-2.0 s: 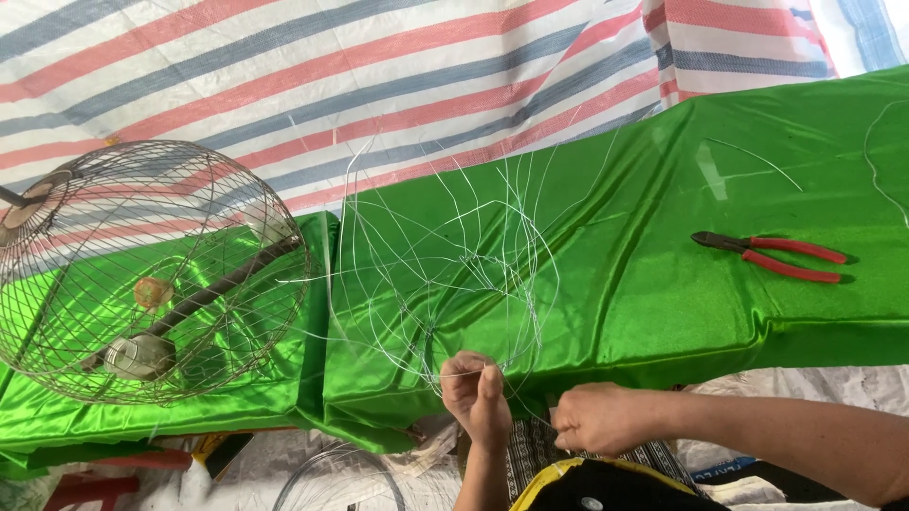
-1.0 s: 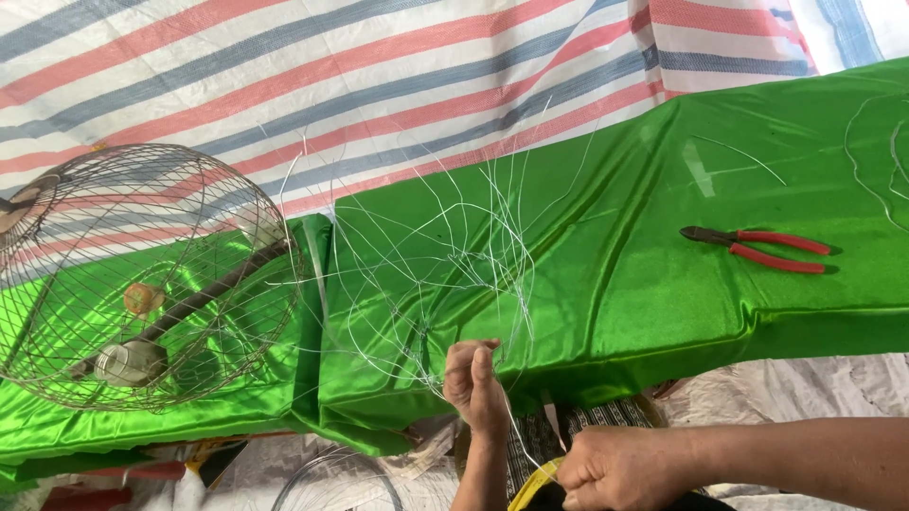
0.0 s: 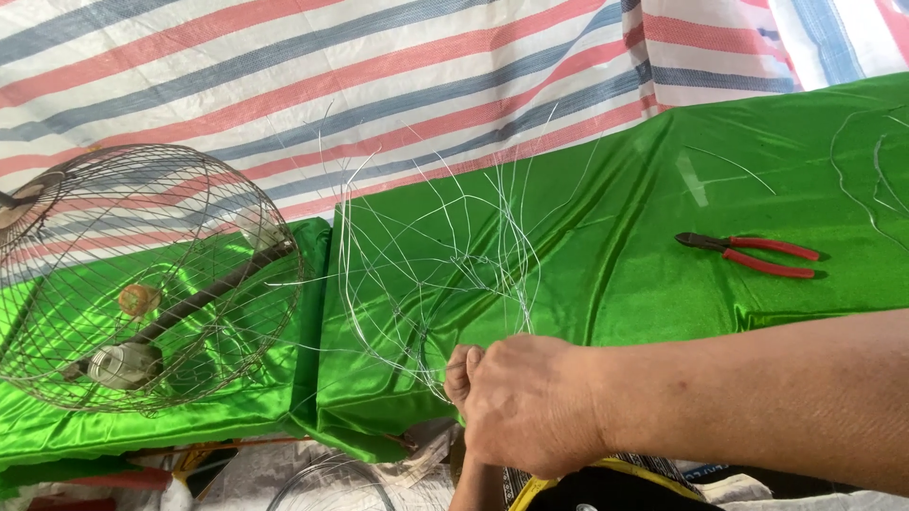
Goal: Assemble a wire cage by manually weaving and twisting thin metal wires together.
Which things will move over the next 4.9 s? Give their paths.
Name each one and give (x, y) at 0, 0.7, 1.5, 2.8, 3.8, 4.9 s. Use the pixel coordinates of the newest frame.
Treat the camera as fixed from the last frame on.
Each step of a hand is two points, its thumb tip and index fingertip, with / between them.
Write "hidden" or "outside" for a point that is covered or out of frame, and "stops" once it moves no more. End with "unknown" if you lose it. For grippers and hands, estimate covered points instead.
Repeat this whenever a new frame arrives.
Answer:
partly woven silver wire cage frame: (440, 277) (440, 300) (448, 299) (448, 287) (448, 291) (436, 275)
left hand: (474, 360)/(483, 383) (482, 363)/(487, 394) (492, 365)/(504, 383) (514, 364)/(525, 376) (505, 357)/(520, 363) (497, 367)/(514, 380)
right hand: (506, 431)/(535, 441) (393, 271)/(415, 280) (389, 257)/(406, 274) (392, 234)/(397, 229) (387, 227)/(372, 224) (438, 317)/(411, 293)

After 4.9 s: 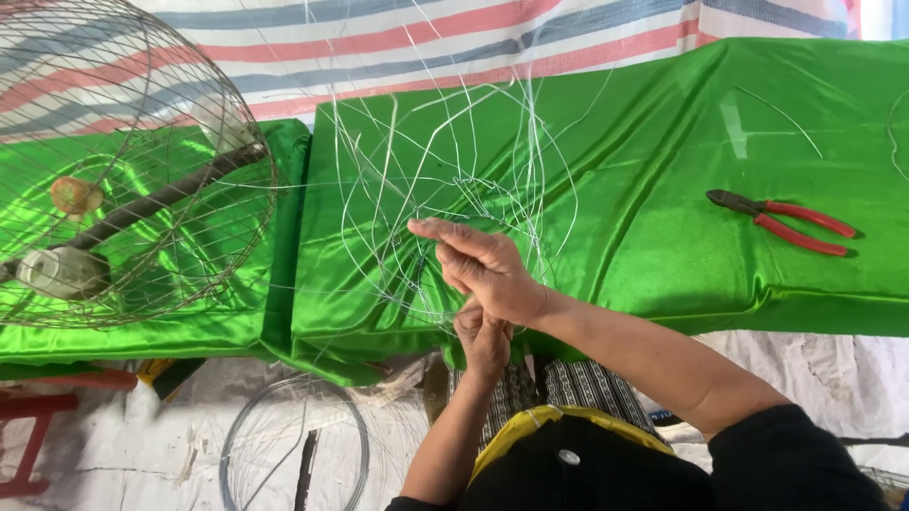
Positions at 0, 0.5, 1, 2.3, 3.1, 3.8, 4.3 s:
partly woven silver wire cage frame: (443, 202) (445, 198) (440, 203) (439, 206) (431, 206) (441, 203) (462, 205)
left hand: (495, 308)/(510, 323) (473, 309)/(479, 324) (455, 309)/(467, 324) (402, 291)/(424, 315) (382, 278)/(403, 299) (409, 281)/(430, 304) (445, 282)/(459, 305)
right hand: (446, 252)/(418, 221) (553, 300)/(541, 286) (507, 297)/(524, 272) (505, 307)/(499, 295) (471, 311)/(474, 300) (502, 288)/(500, 282) (506, 318)/(496, 294)

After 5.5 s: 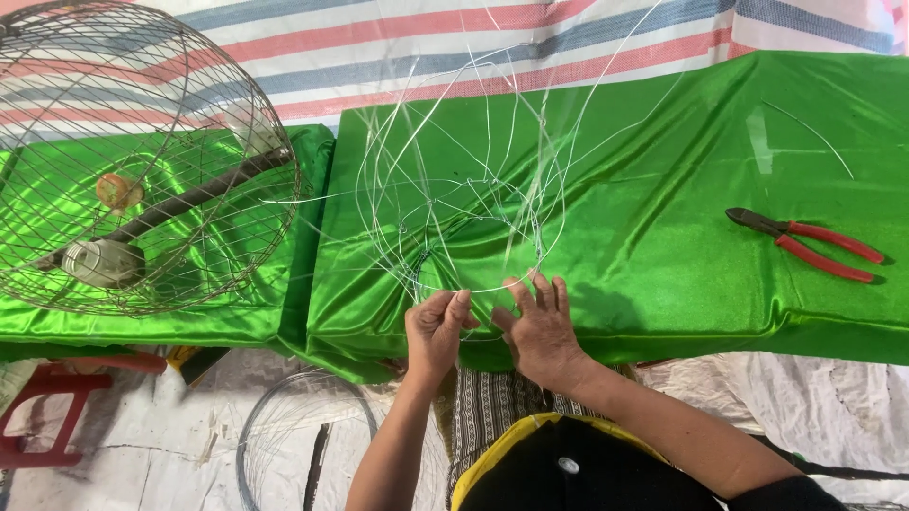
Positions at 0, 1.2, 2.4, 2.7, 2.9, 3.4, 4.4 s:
partly woven silver wire cage frame: (462, 202) (459, 209) (449, 198) (449, 201) (455, 206) (448, 213) (443, 215)
left hand: (464, 291)/(471, 314) (465, 312)/(458, 314) (486, 338)/(486, 320) (476, 322)/(466, 283) (462, 322)/(471, 307) (462, 322)/(463, 316) (457, 320)/(464, 320)
right hand: (508, 334)/(505, 321) (504, 312)/(487, 280) (486, 293)/(486, 297) (483, 297)/(484, 301) (481, 299)/(490, 273) (476, 307)/(543, 224) (501, 324)/(501, 325)

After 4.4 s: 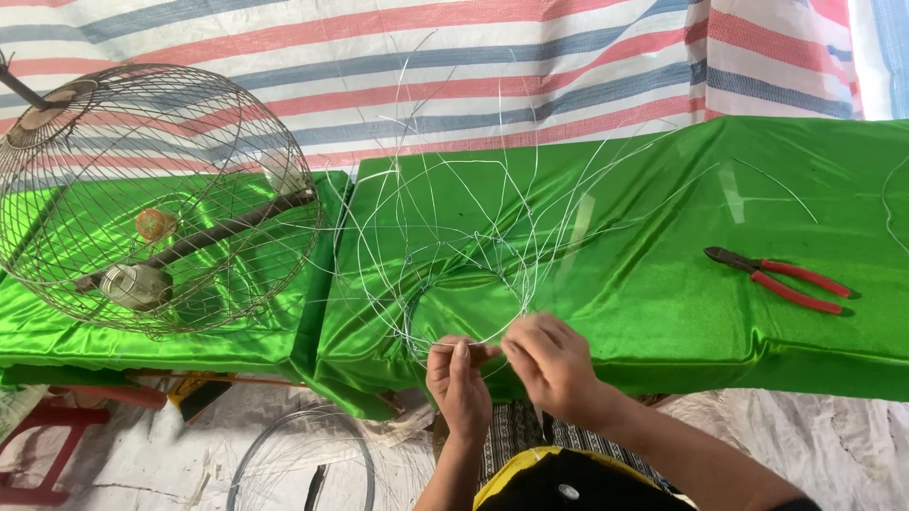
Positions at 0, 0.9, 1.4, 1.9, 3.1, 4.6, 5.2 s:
left hand: (462, 346)/(468, 347) (463, 349)/(464, 352) (464, 349)/(466, 357) (463, 346)/(467, 350) (464, 350)/(469, 357) (457, 359)/(457, 365) (449, 354)/(450, 363)
right hand: (504, 347)/(504, 349) (461, 327)/(461, 337) (523, 335)/(524, 325) (526, 325)/(522, 321) (443, 290)/(441, 240) (439, 309)/(480, 293) (539, 275)/(534, 260)

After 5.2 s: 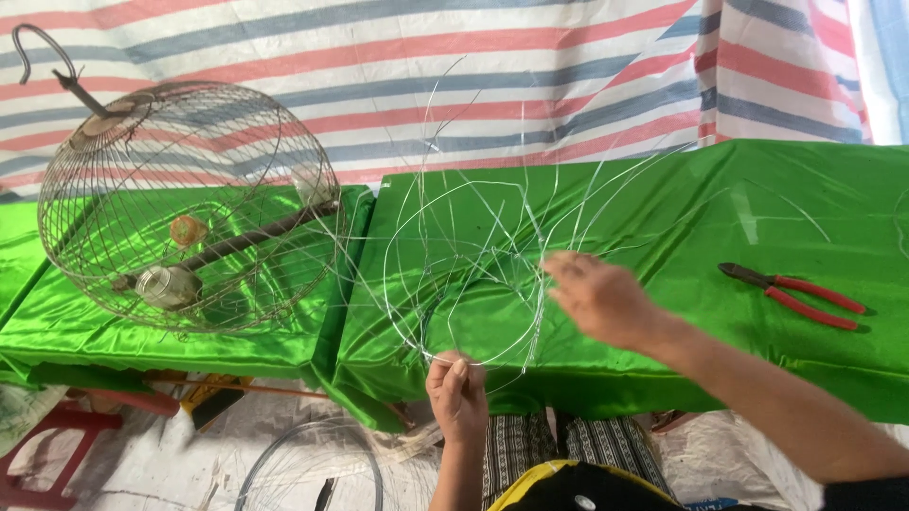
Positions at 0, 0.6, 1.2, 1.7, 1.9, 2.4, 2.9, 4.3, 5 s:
partly woven silver wire cage frame: (466, 263) (461, 260) (463, 262) (469, 265) (473, 264) (491, 263) (498, 261) (502, 262) (490, 270)
left hand: (463, 362)/(463, 371) (456, 363)/(457, 371) (455, 357)/(456, 368) (476, 354)/(479, 361) (491, 351)/(493, 358) (509, 347)/(506, 351) (511, 351)/(508, 357) (511, 358)/(519, 369) (511, 367)/(518, 372)
right hand: (551, 286)/(547, 272) (480, 276)/(473, 260) (537, 350)/(533, 367) (542, 435)/(555, 443) (543, 464)/(562, 467) (507, 461)/(543, 487) (517, 410)/(507, 427) (434, 280)/(429, 293) (460, 321)/(443, 295)

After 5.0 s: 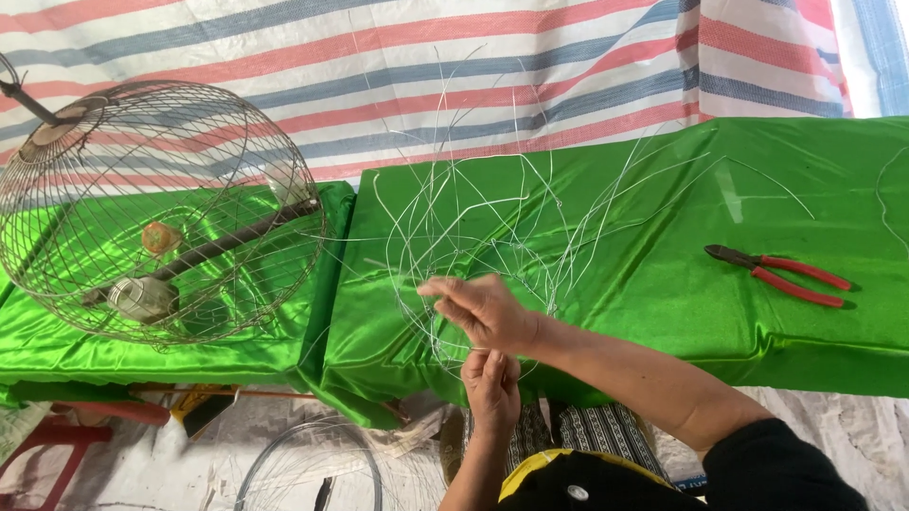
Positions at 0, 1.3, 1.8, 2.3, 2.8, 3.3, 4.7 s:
left hand: (498, 352)/(505, 357) (490, 358)/(494, 353) (487, 359)/(487, 340) (440, 355)/(440, 344) (431, 356)/(440, 351) (447, 380)/(444, 372) (423, 356)/(424, 353)
right hand: (442, 308)/(423, 283) (475, 266)/(470, 231) (546, 342)/(510, 323) (532, 354)/(550, 334) (532, 347)/(545, 335) (539, 338)/(543, 337) (548, 336)/(540, 324)

